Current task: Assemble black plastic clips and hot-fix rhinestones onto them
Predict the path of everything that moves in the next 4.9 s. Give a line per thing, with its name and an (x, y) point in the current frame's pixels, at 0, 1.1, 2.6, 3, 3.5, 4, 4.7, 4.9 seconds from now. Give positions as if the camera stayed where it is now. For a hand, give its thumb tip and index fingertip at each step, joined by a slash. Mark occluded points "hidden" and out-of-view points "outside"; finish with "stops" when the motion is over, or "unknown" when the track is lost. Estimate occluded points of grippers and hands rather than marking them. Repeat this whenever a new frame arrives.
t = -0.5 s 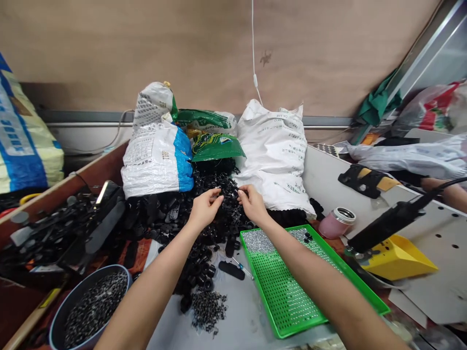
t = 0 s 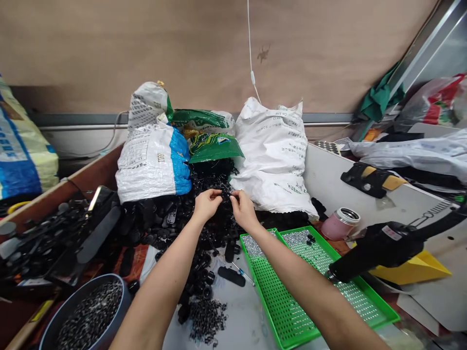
black plastic clip frame with knobs: (225, 195) (218, 204) (202, 286) (213, 298) (210, 305) (215, 307) (229, 315) (224, 309)
left hand: (221, 197)/(221, 193) (220, 205)/(222, 205) (207, 297)/(194, 272) (215, 306)/(207, 287) (207, 298)/(201, 295) (218, 311)/(213, 290) (224, 314)/(223, 292) (226, 309)/(223, 291)
right hand: (233, 197)/(231, 196) (234, 194)/(231, 194) (233, 305)/(229, 308) (224, 297)/(222, 299) (230, 303)/(220, 297) (231, 289)/(226, 289) (232, 297)/(229, 300) (229, 305)/(229, 295)

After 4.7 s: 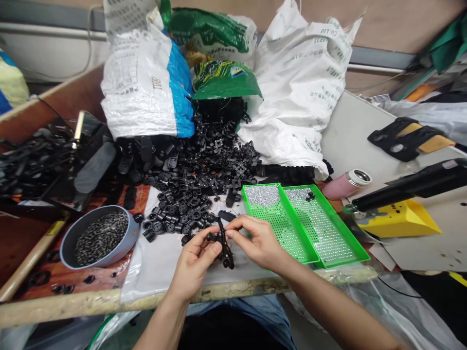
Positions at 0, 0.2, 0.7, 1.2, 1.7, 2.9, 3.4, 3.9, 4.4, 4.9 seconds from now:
black plastic clip frame with knobs: (223, 243) (219, 239) (244, 238) (245, 227) (247, 240) (247, 232) stops
oblong black plastic clip base: hidden hidden hidden (160, 183) (219, 240) (232, 245) (232, 245) (231, 243) (235, 247) (236, 247)
left hand: (220, 242)/(219, 227) (221, 238)/(218, 226) (154, 179)/(153, 175) (159, 182)/(159, 177) (216, 225)/(221, 229) (232, 243)/(229, 223) (232, 241)/(232, 222) (230, 238)/(232, 222) (234, 243)/(232, 221) (236, 243)/(235, 222)
right hand: (228, 230)/(224, 233) (224, 236)/(224, 229) (241, 236)/(237, 236) (242, 225)/(241, 228) (237, 232)/(237, 236) (239, 225)/(240, 219) (240, 224)/(239, 220) (241, 223)/(240, 218) (248, 225)/(249, 219) (245, 223)/(245, 217)

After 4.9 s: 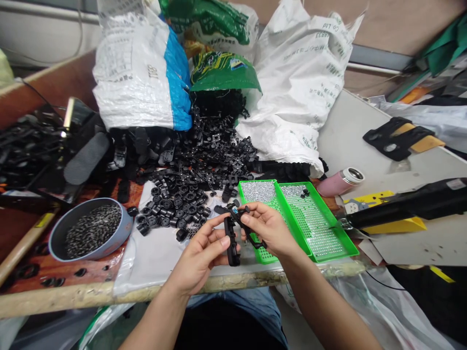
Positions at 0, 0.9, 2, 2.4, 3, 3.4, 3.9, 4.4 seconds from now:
black plastic clip frame with knobs: (245, 224) (244, 224) (237, 234) (233, 234) (227, 248) (213, 247) (223, 241) (222, 235)
oblong black plastic clip base: (231, 241) (229, 240) (229, 232) (227, 230) (222, 242) (208, 241) (218, 236) (217, 231)
left hand: (231, 237)/(231, 217) (230, 234)/(232, 221) (229, 231)/(223, 211) (235, 238)/(229, 221) (230, 241)/(224, 234) (218, 234)/(212, 234) (228, 233)/(222, 224) (222, 225)/(218, 218)
right hand: (241, 217)/(240, 212) (238, 217)/(240, 213) (232, 227)/(235, 218) (229, 230)/(236, 223) (227, 240)/(228, 235) (273, 170)/(267, 168) (260, 176)/(260, 173) (262, 173)/(262, 170)

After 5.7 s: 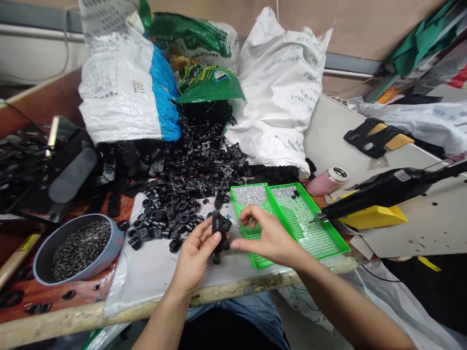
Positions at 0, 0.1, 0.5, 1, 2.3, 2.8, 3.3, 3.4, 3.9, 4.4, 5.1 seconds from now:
black electric screwdriver: (376, 191) (376, 191) (376, 191) (376, 191) (349, 198) (322, 213) (317, 221) (298, 223) (275, 227) (323, 228) (313, 235)
black plastic clip frame with knobs: (220, 239) (223, 237) (231, 243) (236, 254) (242, 256) (241, 251) (241, 250) (241, 250) (238, 255) (242, 250) (242, 251)
oblong black plastic clip base: (217, 236) (220, 235) (231, 242) (235, 252) (242, 254) (241, 250) (241, 249) (241, 249) (238, 255) (242, 249) (242, 250)
black plastic clip cover: (221, 226) (222, 229) (231, 237) (235, 248) (242, 250) (241, 246) (241, 246) (241, 247) (237, 253) (242, 245) (241, 245)
left hand: (222, 233)/(218, 220) (225, 232)/(219, 223) (219, 238)/(225, 234) (229, 257)/(233, 236) (250, 258)/(244, 239) (247, 255)/(241, 236) (247, 256)/(244, 238) (247, 256)/(245, 240) (245, 258)/(244, 251) (246, 249)/(237, 228) (246, 251)/(238, 230)
right hand: (230, 241)/(237, 222) (225, 255)/(233, 237) (252, 232)/(232, 226) (250, 240)/(237, 233) (304, 199)/(315, 186) (281, 210)/(290, 209) (265, 220)/(271, 212) (252, 223)/(258, 215) (236, 232)/(242, 227) (280, 222)/(288, 220) (261, 234)/(268, 227)

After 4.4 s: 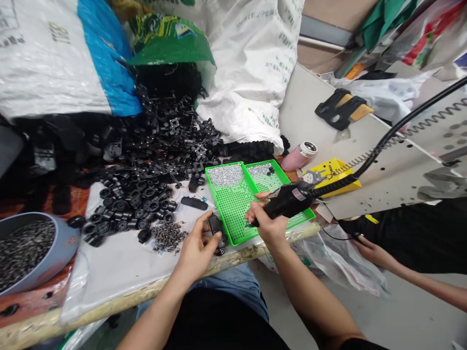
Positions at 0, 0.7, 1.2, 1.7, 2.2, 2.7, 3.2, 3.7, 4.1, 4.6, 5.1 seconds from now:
black electric screwdriver: (287, 202) (275, 212) (261, 221) (289, 203) (303, 201) (251, 191) (294, 167) hidden hidden hidden hidden
black plastic clip frame with knobs: (217, 233) (217, 234) (215, 234) (217, 238) (217, 237) (218, 238) (215, 240) outside hidden hidden hidden
oblong black plastic clip base: (217, 232) (217, 233) (215, 233) (217, 236) (217, 235) (218, 237) (215, 238) outside hidden hidden hidden
black plastic clip cover: (217, 228) (216, 228) (215, 227) (217, 231) (217, 230) (218, 232) (214, 233) outside hidden hidden hidden
left hand: (220, 232)/(212, 213) (220, 234)/(213, 214) (223, 234)/(215, 214) (225, 239)/(218, 218) (224, 240)/(220, 219) (220, 241)/(219, 220) (223, 243)/(217, 221) outside unknown
right hand: (251, 202)/(259, 199) (231, 217)/(239, 208) (220, 231)/(226, 225) (253, 202)/(261, 199) (256, 200)/(264, 196) (215, 199)/(227, 200) (258, 174)/(262, 168) unknown

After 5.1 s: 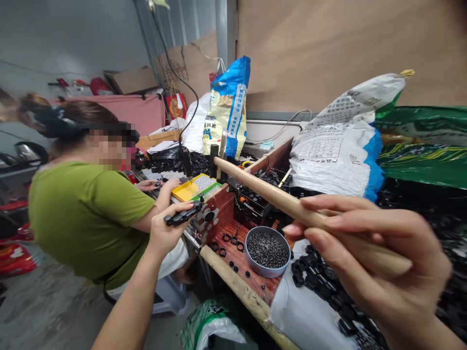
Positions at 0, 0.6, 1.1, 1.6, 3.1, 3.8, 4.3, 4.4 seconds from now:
wooden-handled hammer: (292, 206) (263, 214) (238, 218) (240, 203) (229, 224) stops
black plastic clip frame with knobs: (183, 214) (177, 212) (177, 218) (178, 219) (255, 274) (408, 321) outside outside
oblong black plastic clip base: (183, 216) (177, 214) (177, 220) (178, 221) (253, 272) (406, 320) outside outside
black plastic clip cover: (182, 211) (177, 210) (177, 215) (178, 216) (251, 268) (403, 315) outside outside
small round black plastic cap: hidden hidden hidden hidden hidden (450, 324) outside outside
left hand: (195, 215)/(191, 206) (190, 215)/(186, 207) (191, 221)/(186, 212) (190, 222)/(187, 212) (259, 285)/(263, 269) (428, 348)/(385, 293) outside outside
right hand: (309, 239)/(326, 226) (296, 257)/(283, 266) (303, 273)/(273, 277) (304, 271)/(273, 275) (282, 290)/(277, 280) (446, 336)/(453, 332) outside outside

